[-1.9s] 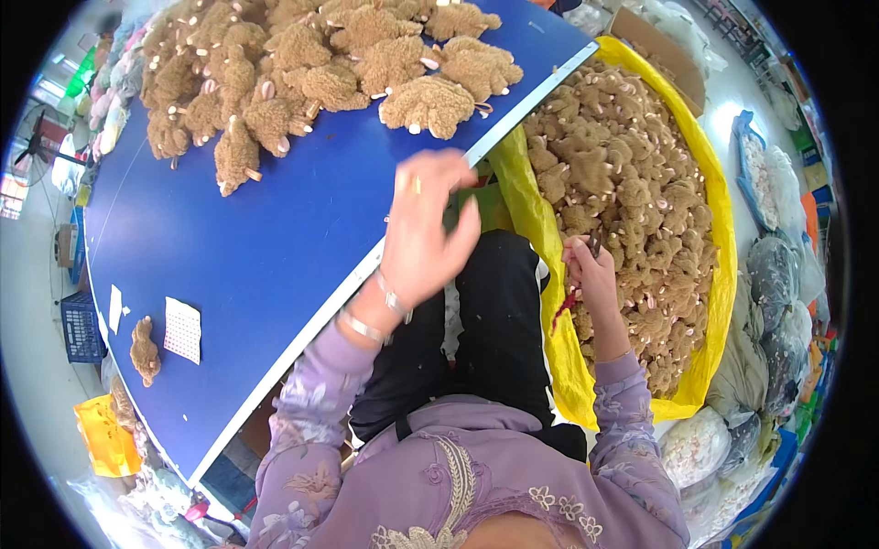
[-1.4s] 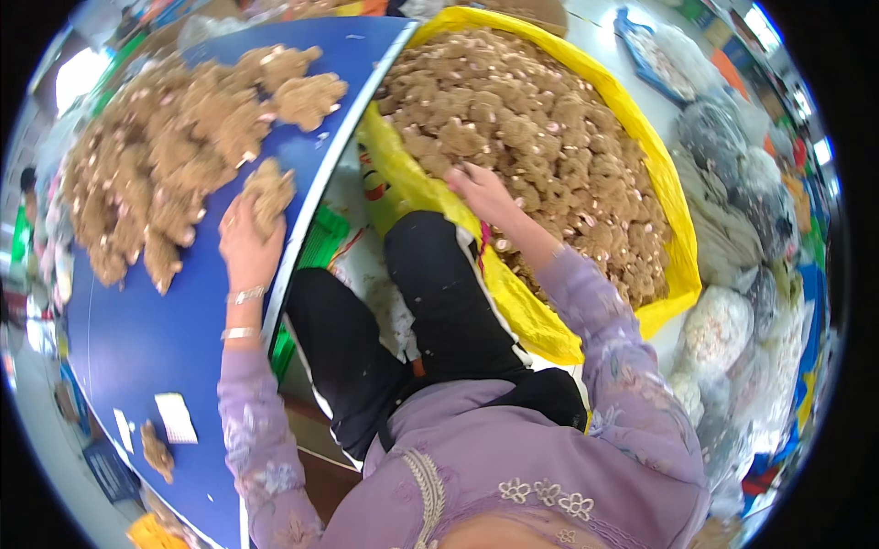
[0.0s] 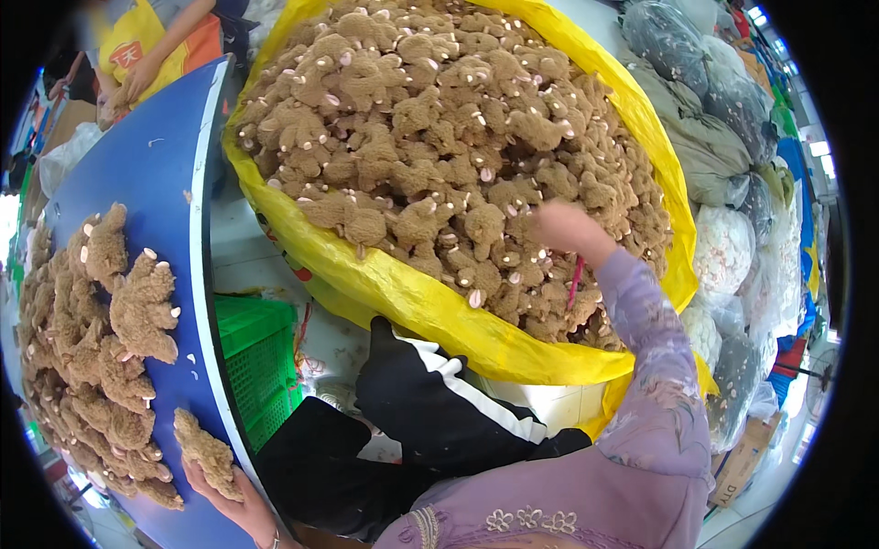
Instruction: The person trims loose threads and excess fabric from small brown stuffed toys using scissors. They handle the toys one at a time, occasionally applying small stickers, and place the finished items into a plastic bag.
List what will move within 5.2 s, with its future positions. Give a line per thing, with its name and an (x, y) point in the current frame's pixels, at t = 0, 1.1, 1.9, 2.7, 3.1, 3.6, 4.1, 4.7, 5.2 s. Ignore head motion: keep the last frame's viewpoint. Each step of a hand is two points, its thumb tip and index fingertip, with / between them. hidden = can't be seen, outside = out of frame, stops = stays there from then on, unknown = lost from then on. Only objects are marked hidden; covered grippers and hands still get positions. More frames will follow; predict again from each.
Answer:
thread snips with pink cord: (577, 268) (531, 250) (366, 329) hidden hidden hidden hidden (264, 474) (194, 455)
brown plush toy: (206, 452) (220, 451) (224, 443) (227, 466) (222, 465) (223, 444) (228, 448) (200, 487) (198, 502)
large yellow plastic bag of toys: (460, 178) (460, 178) (419, 204) (414, 184) (469, 175) stops
left hand: (231, 474)/(189, 456) (243, 471)/(206, 458) (245, 463)/(208, 451) (211, 465)/(203, 431) (197, 465)/(198, 429) (241, 467)/(207, 451) (241, 464)/(212, 456) (187, 498)/(181, 470) (198, 497)/(181, 472)
right hand: (530, 226)/(533, 220) (453, 257)/(461, 245) (354, 343)/(357, 331) (420, 291)/(417, 292) (531, 196)/(529, 191) (546, 231)/(545, 226) (472, 332)/(469, 323) (217, 477)/(211, 450) (197, 474)/(201, 464)

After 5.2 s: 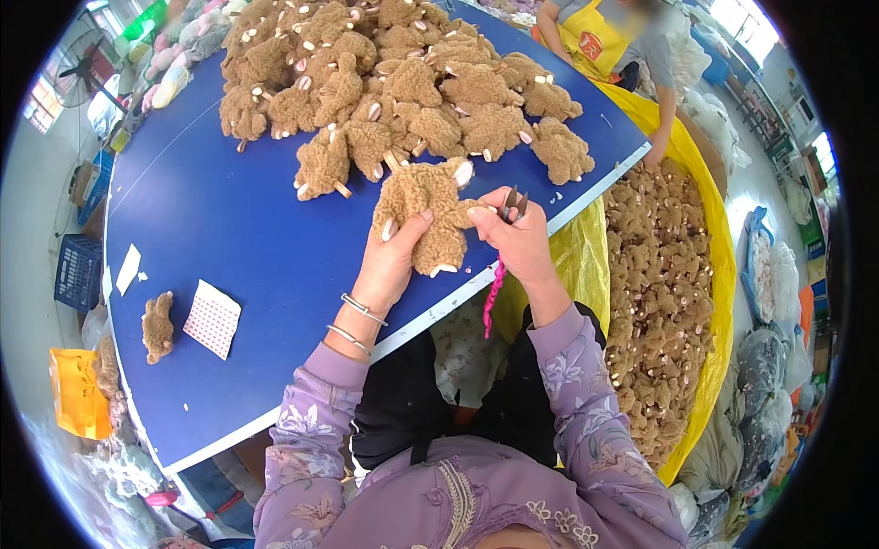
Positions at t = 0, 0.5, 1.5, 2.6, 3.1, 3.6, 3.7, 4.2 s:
thread snips with pink cord: (512, 207) (518, 215) (458, 247) (460, 250) (460, 249) (449, 252) (455, 247) (723, 274)
brown plush toy: (426, 213) (425, 213) (403, 199) (408, 203) (396, 196) (407, 201) stops
left hand: (429, 212)/(426, 190) (429, 210)/(425, 188) (417, 203)/(401, 179) (421, 221)/(418, 209) (411, 204)/(408, 197) (425, 208)/(416, 194) (430, 210)/(420, 197) (424, 202)/(424, 201)
right hand: (472, 210)/(477, 213) (485, 216)/(481, 205) (437, 251)/(447, 239) (450, 251)/(452, 242) (441, 249)/(453, 229) (430, 249)/(447, 246) (432, 246)/(448, 241) (720, 231)/(732, 187)

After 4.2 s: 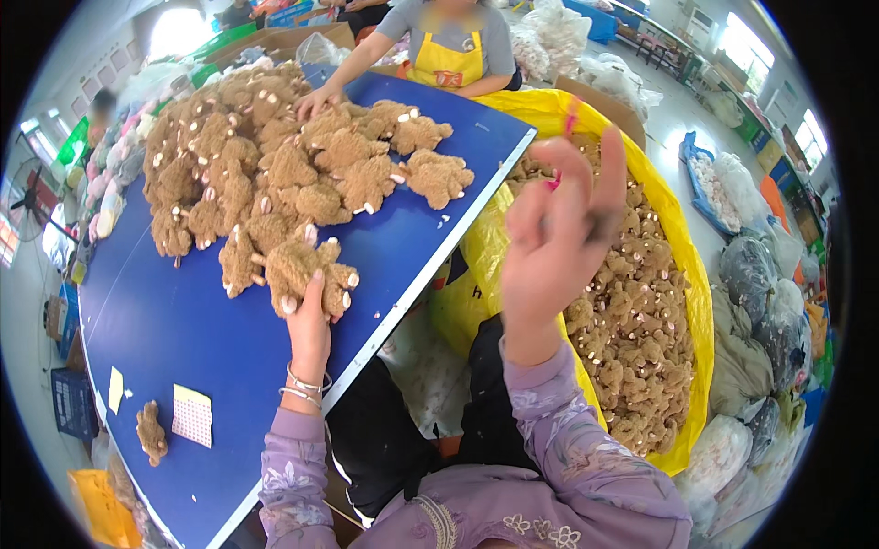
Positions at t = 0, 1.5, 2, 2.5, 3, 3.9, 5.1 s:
thread snips with pink cord: (593, 224) (387, 272) (390, 263) (372, 282) (422, 240) (411, 248) (470, 214)
brown plush toy: (309, 274) (316, 262) (315, 258) (317, 258) (331, 263) (354, 267) (401, 215)
left hand: (322, 270)/(324, 268) (315, 255)/(324, 252) (331, 262)/(323, 251) (337, 267)/(328, 258) (339, 260)/(344, 257) (319, 253)/(345, 251) (296, 256)/(315, 250)
right hand: (569, 184)/(565, 134) (355, 276)/(366, 259) (358, 267)/(375, 261) (349, 290)/(363, 288) (388, 254)/(391, 255) (377, 263)/(389, 256) (457, 221)/(459, 210)

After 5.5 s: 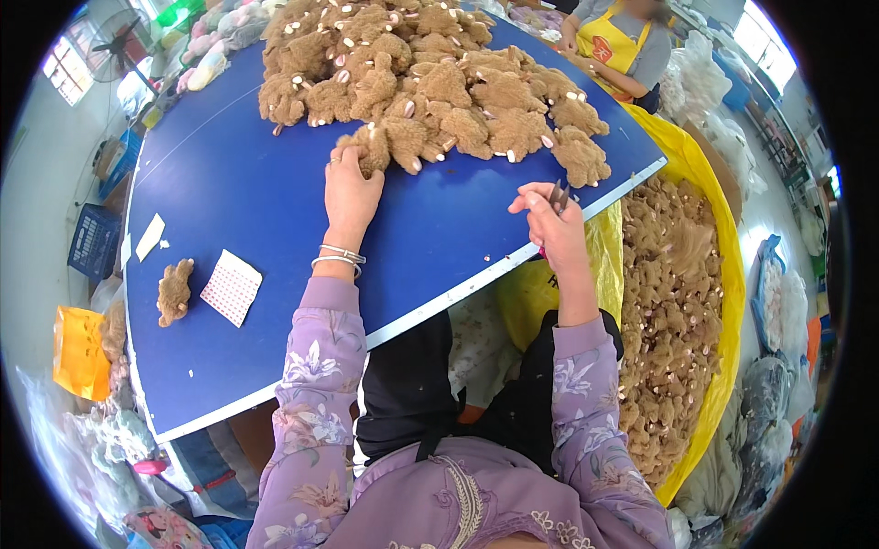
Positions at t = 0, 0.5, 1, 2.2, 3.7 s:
thread snips with pink cord: (558, 200) (520, 217) (545, 215) (548, 216) (524, 267)
brown plush toy: (365, 148) (463, 208) (463, 204) (478, 230) (478, 229)
left hand: (381, 172)/(362, 149) (429, 193)/(440, 190) (455, 205)/(456, 183) (471, 225)/(476, 208) (474, 225)/(478, 212)
right hand: (535, 194)/(525, 189) (494, 213)/(490, 198) (504, 211)/(511, 199) (546, 191)/(530, 215) (509, 226)/(513, 231)

